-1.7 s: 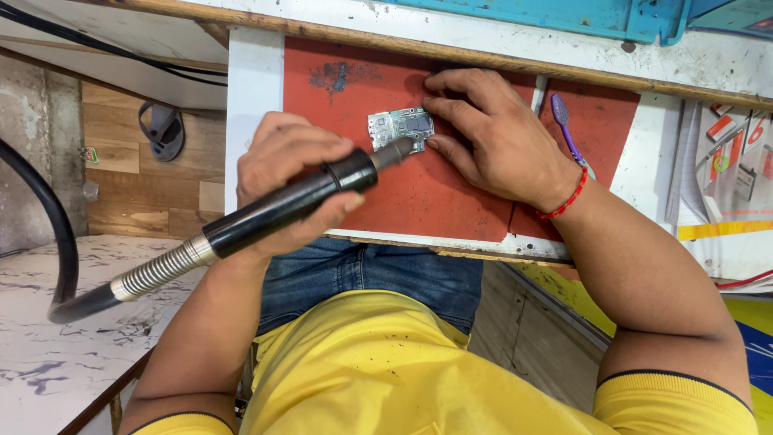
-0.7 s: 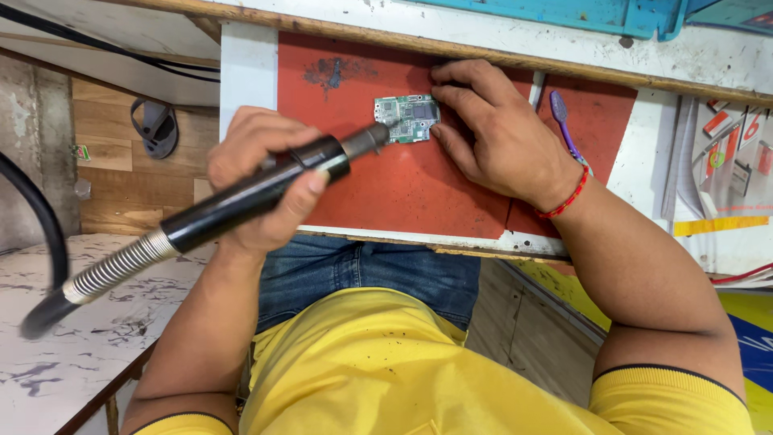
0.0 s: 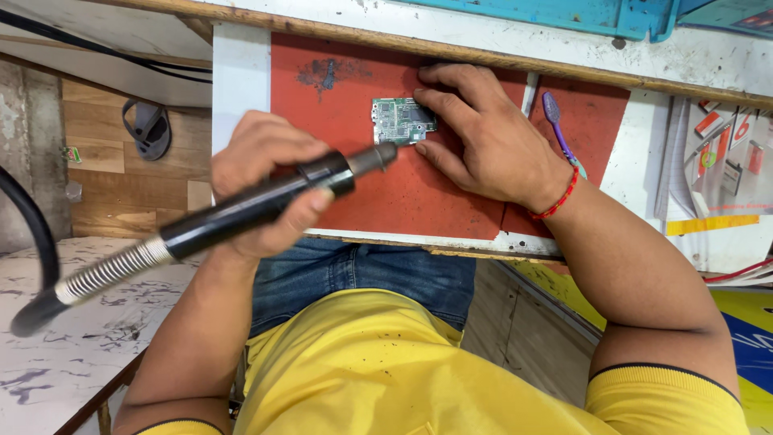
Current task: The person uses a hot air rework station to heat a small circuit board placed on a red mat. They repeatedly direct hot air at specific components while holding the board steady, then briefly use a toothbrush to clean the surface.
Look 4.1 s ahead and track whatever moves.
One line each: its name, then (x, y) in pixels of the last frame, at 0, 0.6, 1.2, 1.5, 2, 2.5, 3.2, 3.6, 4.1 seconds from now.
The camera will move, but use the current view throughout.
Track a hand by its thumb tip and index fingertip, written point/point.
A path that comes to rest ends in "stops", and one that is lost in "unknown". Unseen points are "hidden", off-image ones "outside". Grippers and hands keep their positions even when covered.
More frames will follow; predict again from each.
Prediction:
black hot air gun: (256, 207) (243, 241) (108, 275) (80, 246) (208, 191) (120, 111) (165, 216) (154, 156) (148, 109)
small green circuit board: (402, 121) (443, 148) (360, 153) (373, 137) (439, 106) (375, 66) (371, 109) (382, 85) (385, 48)
left hand: (326, 186)/(315, 152) (339, 223)/(327, 179) (209, 242)/(206, 197) (205, 209)/(196, 157) (332, 163)/(313, 114) (234, 82)/(222, 48) (271, 185)/(250, 129) (289, 152)/(260, 90) (257, 77)/(237, 32)
right hand: (422, 148)/(416, 90) (469, 178)/(456, 113) (381, 186)/(369, 107) (408, 170)/(391, 88) (470, 140)/(463, 57) (399, 105)/(405, 24) (412, 135)/(412, 72) (423, 108)/(430, 42) (430, 69)/(435, 4)

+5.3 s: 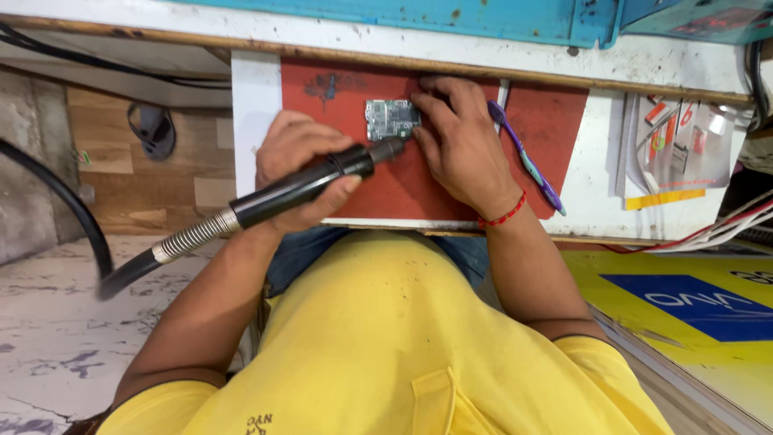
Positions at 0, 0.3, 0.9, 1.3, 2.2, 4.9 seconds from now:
black hot air gun: (302, 186) (282, 187) (296, 178) (283, 169) (275, 171) outside
small green circuit board: (391, 118) (391, 129) (402, 125) (400, 121) stops
left hand: (347, 172)/(333, 144) (347, 192)/(336, 165) (362, 188)/(349, 163) (346, 175)/(333, 149) (338, 173)/(323, 149) unknown
right hand: (417, 132)/(414, 97) (420, 157)/(417, 125) (435, 152)/(432, 116) (429, 152)/(425, 115) (436, 141)/(433, 111) unknown

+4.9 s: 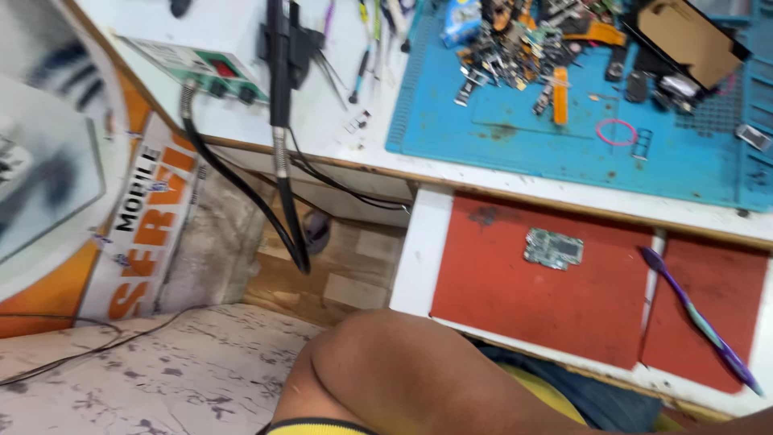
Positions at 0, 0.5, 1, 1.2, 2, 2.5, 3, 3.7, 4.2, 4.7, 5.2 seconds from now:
small green circuit board: (553, 249) (553, 249) (553, 249) (553, 249) (551, 264) (546, 265) (548, 266) (551, 277) (548, 273) (551, 266) (551, 267)
purple toothbrush: (699, 320) (699, 320) (699, 320) (719, 319) (563, 276) (567, 258) (541, 284) (543, 292) (563, 283) (559, 263) (543, 279)

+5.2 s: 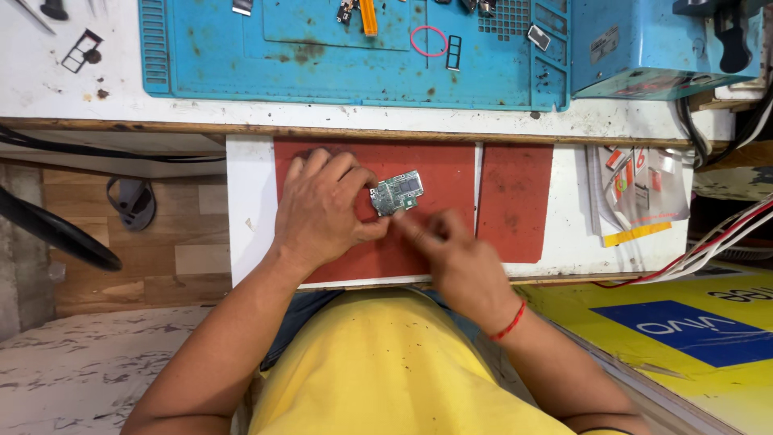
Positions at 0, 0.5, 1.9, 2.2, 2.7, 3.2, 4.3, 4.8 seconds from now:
small green circuit board: (396, 193) (403, 198) (392, 201) (397, 208) (395, 201) (402, 195) (421, 197) (414, 193)
purple toothbrush: (391, 208) (400, 215) (410, 190) (418, 190) (399, 209) (400, 204) (427, 205) (410, 209)
left hand: (384, 224)/(369, 186) (393, 230)/(377, 180) (384, 230)/(365, 196) (388, 236)/(366, 203) (384, 231)/(367, 196) (390, 225)/(370, 193) (408, 224)/(394, 195) (403, 221)/(385, 188)
right hand: (451, 242)/(412, 204) (451, 243)/(413, 204) (449, 245)/(415, 205) (449, 248)/(414, 209) (447, 242)/(415, 207) (461, 237)/(425, 201) (472, 240)/(440, 201) (467, 235)/(433, 196)

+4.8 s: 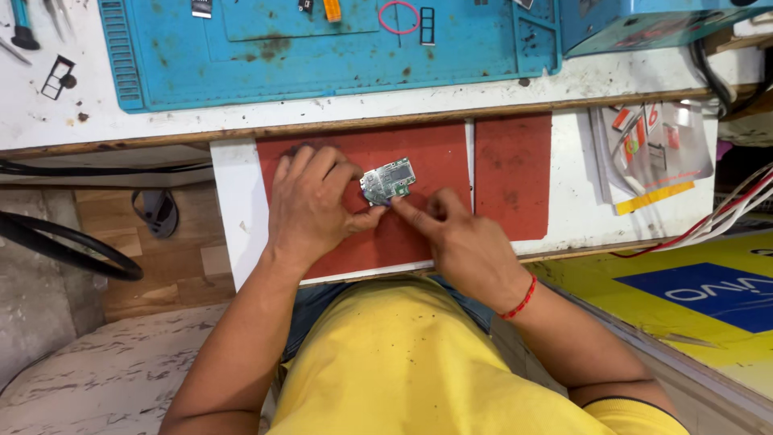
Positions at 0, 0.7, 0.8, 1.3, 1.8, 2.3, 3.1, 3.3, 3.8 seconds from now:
small green circuit board: (388, 181) (380, 185) (381, 184) (377, 181) (380, 183) (383, 189) (373, 191) (375, 188) (380, 190)
purple toothbrush: (385, 198) (393, 170) (384, 182) (388, 170) (398, 168) (378, 202) (390, 175) (387, 179) (404, 178)
left hand: (379, 210)/(355, 179) (377, 217)/(338, 198) (377, 216)/(336, 198) (375, 213)/(334, 193) (373, 215)/(348, 168) (373, 222)/(349, 177) (367, 221)/(343, 187) (368, 219)/(344, 183) (376, 217)/(353, 183)
right hand: (446, 219)/(407, 182) (437, 219)/(400, 181) (435, 217)/(398, 180) (435, 213)/(401, 173) (436, 226)/(399, 188) (438, 235)/(396, 200) (428, 232)/(392, 196) (430, 233)/(392, 196) (434, 232)/(398, 191)

